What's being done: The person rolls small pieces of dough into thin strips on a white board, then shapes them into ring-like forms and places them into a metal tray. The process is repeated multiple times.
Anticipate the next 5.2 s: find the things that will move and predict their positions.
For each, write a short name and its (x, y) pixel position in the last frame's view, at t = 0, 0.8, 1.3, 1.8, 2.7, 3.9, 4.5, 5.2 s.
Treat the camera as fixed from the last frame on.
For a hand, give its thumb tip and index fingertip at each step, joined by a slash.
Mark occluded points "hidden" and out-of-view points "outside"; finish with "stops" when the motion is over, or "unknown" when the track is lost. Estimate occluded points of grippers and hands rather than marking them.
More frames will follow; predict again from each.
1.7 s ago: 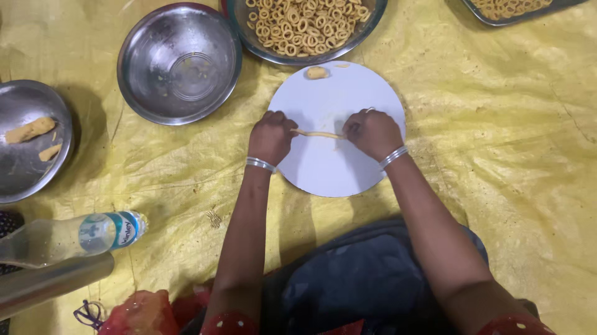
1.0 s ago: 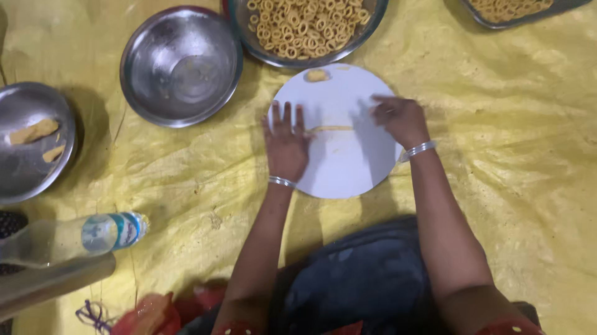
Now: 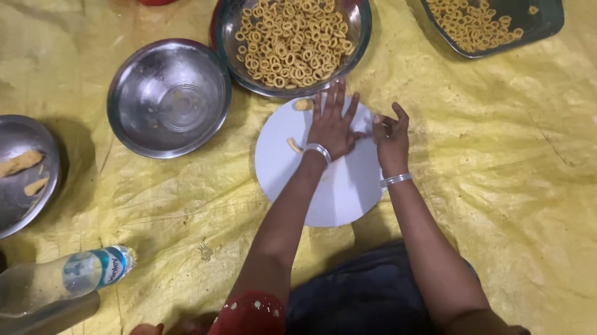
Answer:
thin dough strip: (315, 154) (320, 152) (317, 185) (314, 174) (316, 179) (309, 188) (312, 171) (328, 186)
left hand: (369, 135)/(356, 92) (370, 133)/(359, 90) (373, 192)/(361, 148) (370, 167)/(357, 125) (326, 187)/(297, 151) (298, 195)/(293, 164) (288, 173)/(291, 169) (333, 202)/(314, 161)
right hand: (376, 120)/(395, 105) (381, 119)/(396, 107) (379, 119)/(394, 108) (386, 116)/(398, 109) (386, 116)/(396, 110) (355, 133)/(360, 121) (345, 171)/(343, 171) (367, 124)/(383, 106)

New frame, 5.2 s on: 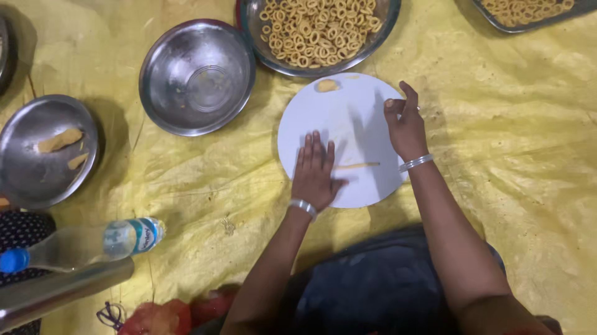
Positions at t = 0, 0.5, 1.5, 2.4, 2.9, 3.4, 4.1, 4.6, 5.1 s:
thin dough strip: (343, 167) (346, 163) (343, 159) (344, 159) (348, 151) (348, 133) (338, 148) (346, 132) (348, 144)
small dough lump: (326, 86) (326, 86) (327, 101) (343, 76) stops
left hand: (348, 182)/(330, 140) (351, 178)/(332, 133) (329, 110)/(326, 93) (335, 152)/(311, 120) (342, 147)/(318, 113) (348, 109)/(319, 75) (298, 145)/(272, 124) (365, 144)/(339, 104) (370, 169)/(340, 133)
right hand: (387, 102)/(405, 83) (390, 99)/(408, 85) (387, 101)/(406, 86) (388, 98)/(405, 87) (392, 97)/(405, 88) (390, 96)/(405, 88) (386, 119)/(413, 98) (378, 112)/(410, 91) (378, 110)/(409, 91)

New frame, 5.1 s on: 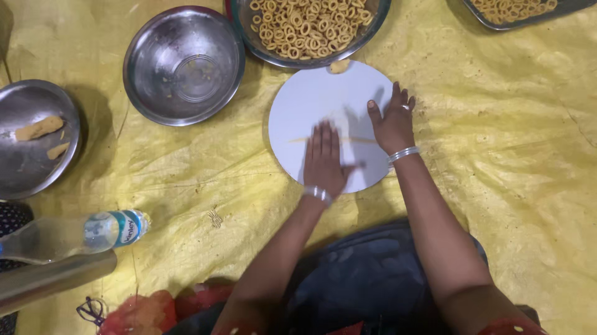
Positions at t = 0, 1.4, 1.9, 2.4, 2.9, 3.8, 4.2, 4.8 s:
thin dough strip: (340, 139) (332, 126) (331, 119) (329, 116) (330, 118) (333, 113) (335, 129) (337, 112)
left hand: (361, 164)/(331, 128) (366, 139)/(347, 107) (291, 116)/(278, 99) (304, 117)/(285, 96) stops
right hand: (369, 105)/(399, 85) (371, 102)/(399, 82) (326, 147)/(348, 109) (324, 148)/(347, 109) (326, 147)/(353, 108) (332, 140)/(358, 101) (334, 161)/(360, 121) (340, 145)/(368, 106)

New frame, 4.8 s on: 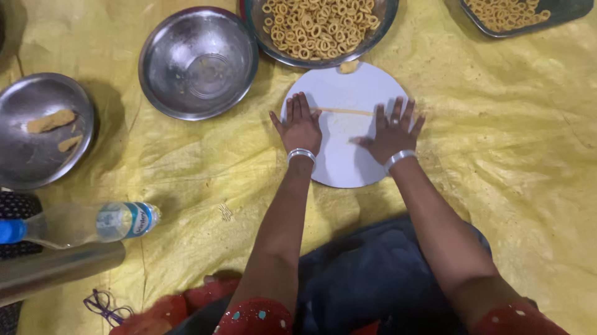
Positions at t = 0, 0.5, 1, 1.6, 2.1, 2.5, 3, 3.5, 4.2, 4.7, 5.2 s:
thin dough strip: (351, 111) (350, 117) (347, 122) (349, 124) (347, 125) (347, 123) (350, 118) (348, 122) (342, 122) (345, 126) (341, 133)
left hand: (317, 113)/(300, 94) (319, 113)/(301, 93) (314, 111)/(300, 94) (305, 106)/(300, 91) (305, 108)/(300, 93) (312, 107)/(305, 92) (347, 150)/(343, 122) (343, 147)/(341, 122) (336, 142)/(318, 112) (342, 150)/(325, 118) (346, 167)/(319, 134)
right hand: (355, 141)/(382, 105) (356, 145)/(383, 109) (341, 153)/(366, 114) (332, 163)/(353, 119) (328, 158)/(353, 118) (329, 159)/(354, 120) (346, 124)/(375, 92) (348, 121)/(378, 90) (371, 105)/(403, 84) stops

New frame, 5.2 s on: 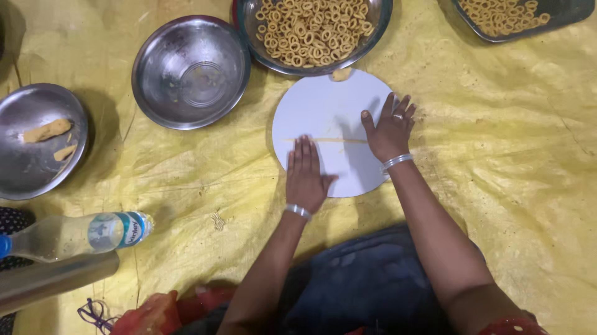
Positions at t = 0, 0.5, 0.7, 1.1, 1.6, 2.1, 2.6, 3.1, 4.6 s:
thin dough strip: (332, 140) (332, 139) (333, 132) (333, 138) (334, 131) (335, 123) (336, 129) (338, 138) (333, 137)
left hand: (338, 174)/(311, 141) (333, 171)/(311, 140) (334, 159)/(310, 129) (333, 166)/(307, 138) (327, 155)/(308, 126) (322, 143)/(309, 113) (325, 122)/(302, 91) (341, 142)/(313, 107) (390, 106)/(367, 66)
right hand: (364, 112)/(395, 94) (364, 112)/(394, 95) (365, 112)/(395, 94) (366, 111)/(396, 94) (369, 109)/(398, 92) (412, 87)/(429, 84) (398, 94)/(419, 85) (393, 96)/(414, 86) (408, 89)/(435, 84)

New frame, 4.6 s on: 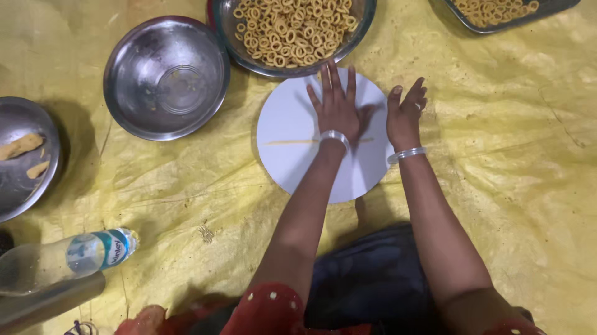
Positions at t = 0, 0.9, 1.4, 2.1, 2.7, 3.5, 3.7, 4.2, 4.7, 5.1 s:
thin dough strip: (319, 141) (320, 140) (319, 138) (323, 151) (328, 164) (328, 146) (327, 138) (330, 140) (330, 131) (326, 142)
left hand: (376, 108)/(351, 67) (395, 123)/(384, 81) (392, 123)/(382, 78) (372, 142)/(345, 99) (375, 167)/(355, 123) (338, 141)/(312, 103) (339, 125)/(313, 88) (343, 161)/(324, 126) (342, 169)/(340, 161) (347, 144)/(344, 135)
right hand: (395, 89)/(422, 82) (411, 79)/(435, 77) (418, 79)/(440, 77) (411, 81)/(431, 80) (402, 85)/(424, 82) (398, 93)/(424, 73) (390, 105)/(414, 71) (412, 87)/(411, 74) (379, 143)/(383, 127) (378, 146)/(373, 140)

